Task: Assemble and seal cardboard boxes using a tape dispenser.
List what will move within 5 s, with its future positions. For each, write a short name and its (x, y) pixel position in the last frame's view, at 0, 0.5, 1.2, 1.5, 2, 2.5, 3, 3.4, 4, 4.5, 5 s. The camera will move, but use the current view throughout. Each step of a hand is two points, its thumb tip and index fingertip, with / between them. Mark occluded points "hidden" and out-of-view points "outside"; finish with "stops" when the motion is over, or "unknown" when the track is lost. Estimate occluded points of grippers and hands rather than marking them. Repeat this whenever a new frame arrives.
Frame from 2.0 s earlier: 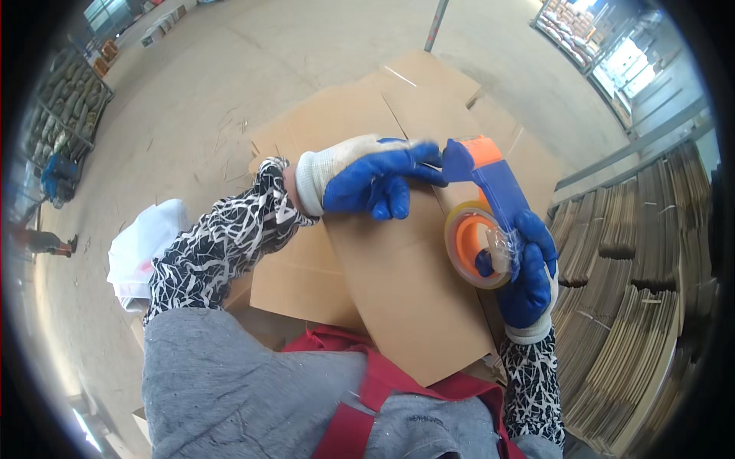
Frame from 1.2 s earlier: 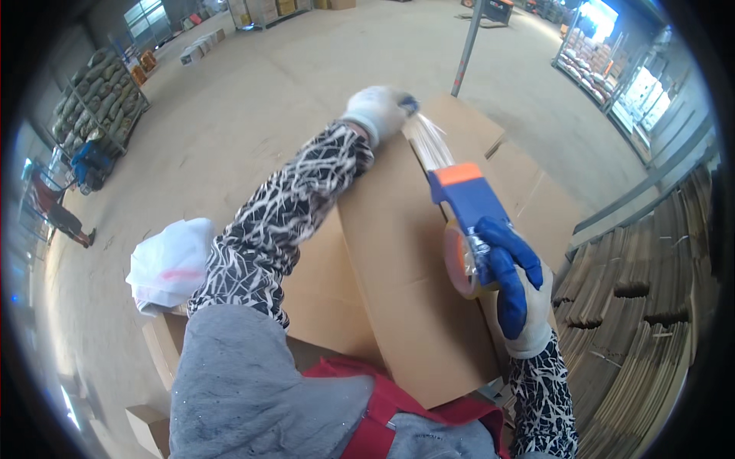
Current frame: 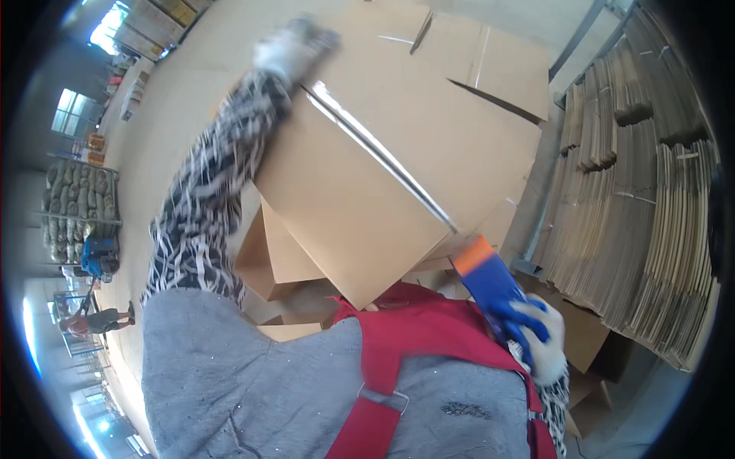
blue and orange tape dispenser: (488, 281) (473, 261) (259, 316) (330, 251) (512, 291) (567, 229) (480, 123) hidden hidden hidden hidden
brown cardboard box: (390, 166) (387, 150) (186, 352) (180, 389) hidden hidden hidden hidden hidden hidden hidden
brown cardboard box: (293, 252) (293, 252) (293, 252) (293, 252) (390, 174) (373, 153) (401, 167) (503, 165) (529, 204) (441, 155) (396, 139)
left hand: (332, 36)/(316, 26) (318, 32)/(300, 17) (142, 412)/(129, 424) (265, 237)/(243, 220) (378, 129)/(361, 115) (346, 112)/(344, 89) (355, 119)/(386, 51) (304, 138)/(309, 125) (416, 281)/(386, 264) (360, 327)/(365, 257) (327, 232)/(331, 216)
right hand: (516, 330)/(511, 311) (490, 271)/(473, 249) (265, 316)/(265, 314) (342, 250)/(331, 251) (517, 296)/(519, 290) (578, 232)/(573, 223) (487, 178)/(489, 149) (467, 64)/(479, 66) (422, 27)/(429, 29) (427, 2)/(441, 4) (427, 15)/(439, 16)

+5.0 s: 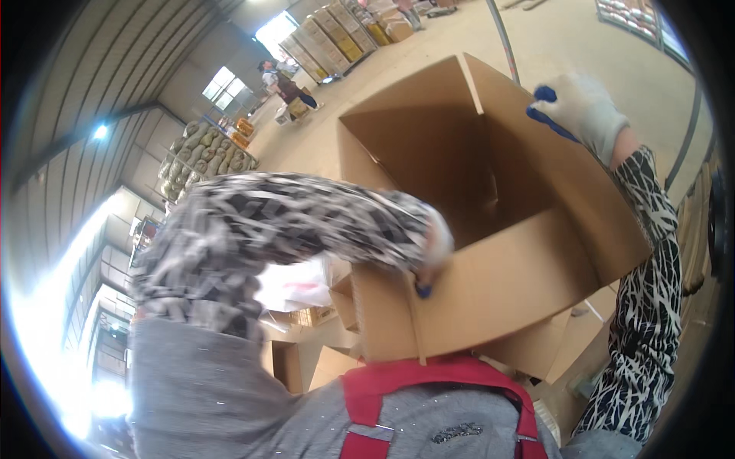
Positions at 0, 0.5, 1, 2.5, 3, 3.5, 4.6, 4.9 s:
blue and orange tape dispenser: hidden hidden (519, 141) (470, 183) (473, 197) (540, 403) (329, 332) (422, 313)
brown cardboard box: (482, 218) (488, 195) (462, 231) (500, 243) (501, 278) (509, 308) (215, 322) (215, 337)
left hand: (412, 289)/(422, 278) (433, 114)/(411, 100) (381, 107)/(384, 110) (444, 136)/(443, 137) (487, 132)/(472, 134) (536, 259)/(545, 207) (145, 356)/(133, 367) (313, 265)/(296, 245)
right hand: (536, 109)/(548, 109) (548, 108)/(557, 104) (504, 189)/(498, 173) (491, 192)/(493, 188) (498, 221)/(489, 207) (542, 448)/(546, 425) (346, 329)/(350, 329) (434, 320)/(423, 322)

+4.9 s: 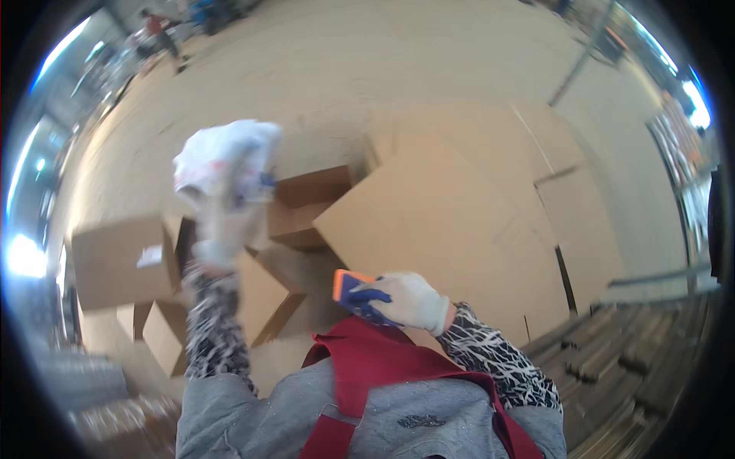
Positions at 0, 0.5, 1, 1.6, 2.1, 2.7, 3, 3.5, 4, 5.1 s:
blue and orange tape dispenser: (359, 294) (483, 379) (560, 384) (599, 259) (592, 231) (582, 198) (575, 183) (519, 178) (470, 189) (460, 187)
brown cardboard box: (442, 235) (468, 252) (490, 201) (579, 258) (559, 306) (439, 246) (450, 233) (441, 240) (443, 244) (430, 230)
left hand: (260, 192)/(248, 156) (491, 217)/(502, 196) (530, 175)/(543, 160) (520, 178)/(572, 171) (447, 427)/(458, 388) (401, 288)/(404, 256) (433, 92)/(405, 69) (427, 51)/(423, 20) (466, 106)/(458, 95) (434, 156)/(457, 151)
right hand: (370, 308)/(356, 301) (490, 372)/(487, 368) (595, 355)/(597, 347) (600, 273)/(597, 260) (605, 202)/(611, 206) (562, 178)/(571, 185) (565, 187)/(572, 194) (488, 222)/(488, 193) (474, 243)/(472, 219) (469, 256)/(465, 230)

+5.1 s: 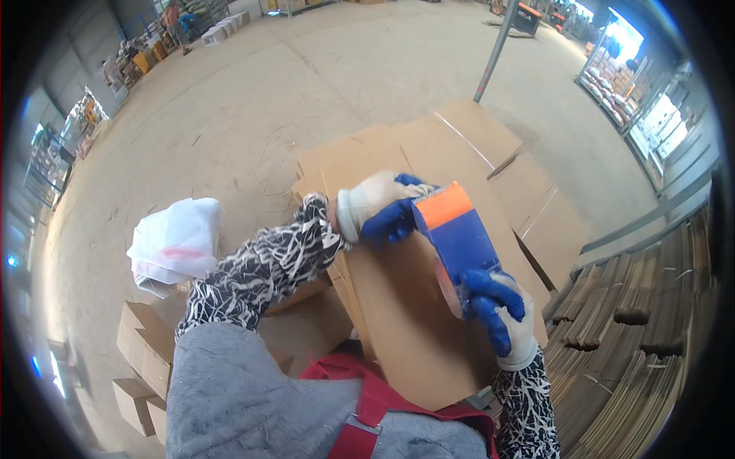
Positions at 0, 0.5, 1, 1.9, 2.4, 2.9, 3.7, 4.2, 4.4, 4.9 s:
blue and orange tape dispenser: (457, 244) (453, 237) (494, 361) (468, 392) (434, 365) (404, 339) (466, 419) (577, 387) (576, 317) hidden
brown cardboard box: (436, 287) (429, 275) (424, 287) (435, 296) (227, 330) (145, 372) hidden hidden hidden hidden
brown cardboard box: (350, 172) (350, 172) (350, 172) (350, 172) (350, 172) (350, 172) (427, 253) (512, 296) (483, 296) (499, 329)
left hand: (422, 217)/(440, 205) (384, 162)/(386, 156) (440, 140)/(418, 129) (384, 133)/(361, 109) (101, 342)/(99, 342) (380, 284)/(379, 248) (438, 251)/(436, 233) (462, 231)/(486, 207) (428, 198)/(459, 166) (470, 248)/(519, 223)
right hand: (481, 303)/(469, 281) (485, 264)/(467, 247) (510, 408)/(510, 385) (479, 390)/(471, 380) (368, 317)/(369, 310) (418, 346)/(408, 337) (476, 426)/(473, 420) (587, 373)/(585, 365) (591, 325)/(586, 315) (551, 297)/(555, 287)

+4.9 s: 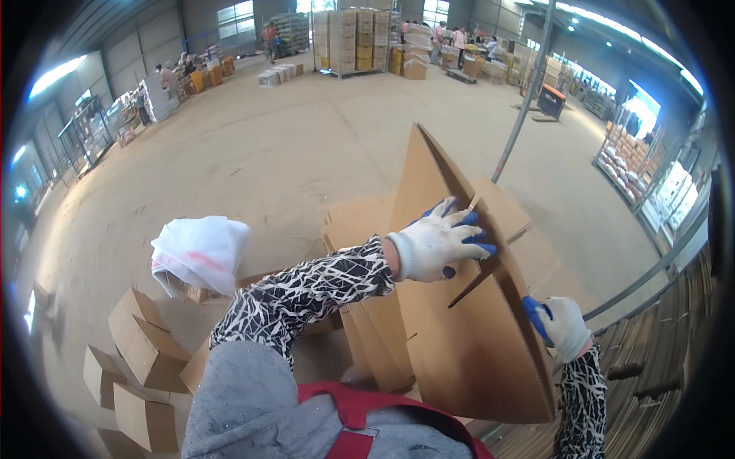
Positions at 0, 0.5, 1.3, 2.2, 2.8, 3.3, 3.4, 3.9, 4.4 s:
blue and orange tape dispenser: hidden hidden hidden (491, 231) (457, 264) (440, 268) (451, 270) (452, 275) (449, 255)
brown cardboard box: (465, 298) (457, 311) (440, 274) (443, 294) (428, 279) (426, 292) (429, 290) (426, 277) (424, 300)
left hand: (455, 269)/(492, 246) (441, 414)/(428, 394) (415, 184)/(395, 178) (440, 210)/(429, 200) (453, 226)/(433, 253) (445, 209)/(443, 239) (432, 186)/(440, 225) (433, 233)/(427, 263) (404, 204)/(394, 205)
right hand: (526, 314)/(532, 311) (517, 233)/(525, 236) (514, 234)/(519, 241) (508, 262)/(504, 242) (467, 299)/(461, 288) (459, 300)/(453, 288) (463, 306)/(458, 293) (466, 313)/(460, 301) (472, 272)/(464, 261)

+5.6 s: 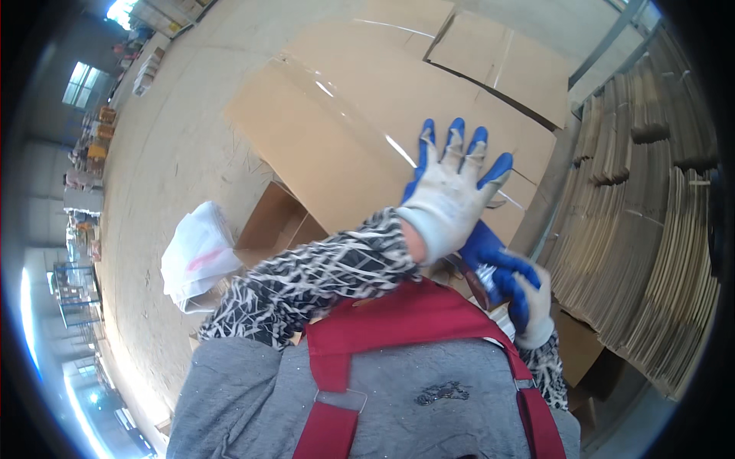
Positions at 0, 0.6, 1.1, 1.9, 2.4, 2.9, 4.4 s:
blue and orange tape dispenser: (483, 259) (380, 269) (307, 272) (453, 260) (500, 303) (574, 138) hidden
brown cardboard box: (396, 161) (381, 130) (179, 345) hidden hidden hidden hidden
brown cardboard box: hidden hidden (340, 147) (359, 146) (385, 152) (384, 115) (325, 91)
left hand: (481, 209)/(508, 163) (259, 119)/(251, 130) (128, 319)/(117, 311) (344, 196)/(346, 172) (371, 110)/(371, 100) (285, 83)/(310, 51) (224, 149)/(221, 118)
right hand: (512, 272)/(494, 258) (501, 171)/(495, 158) (324, 276)/(313, 278) (461, 251)/(460, 254) (546, 367)/(547, 358) (580, 140)/(575, 129) (446, 16)/(458, 6)

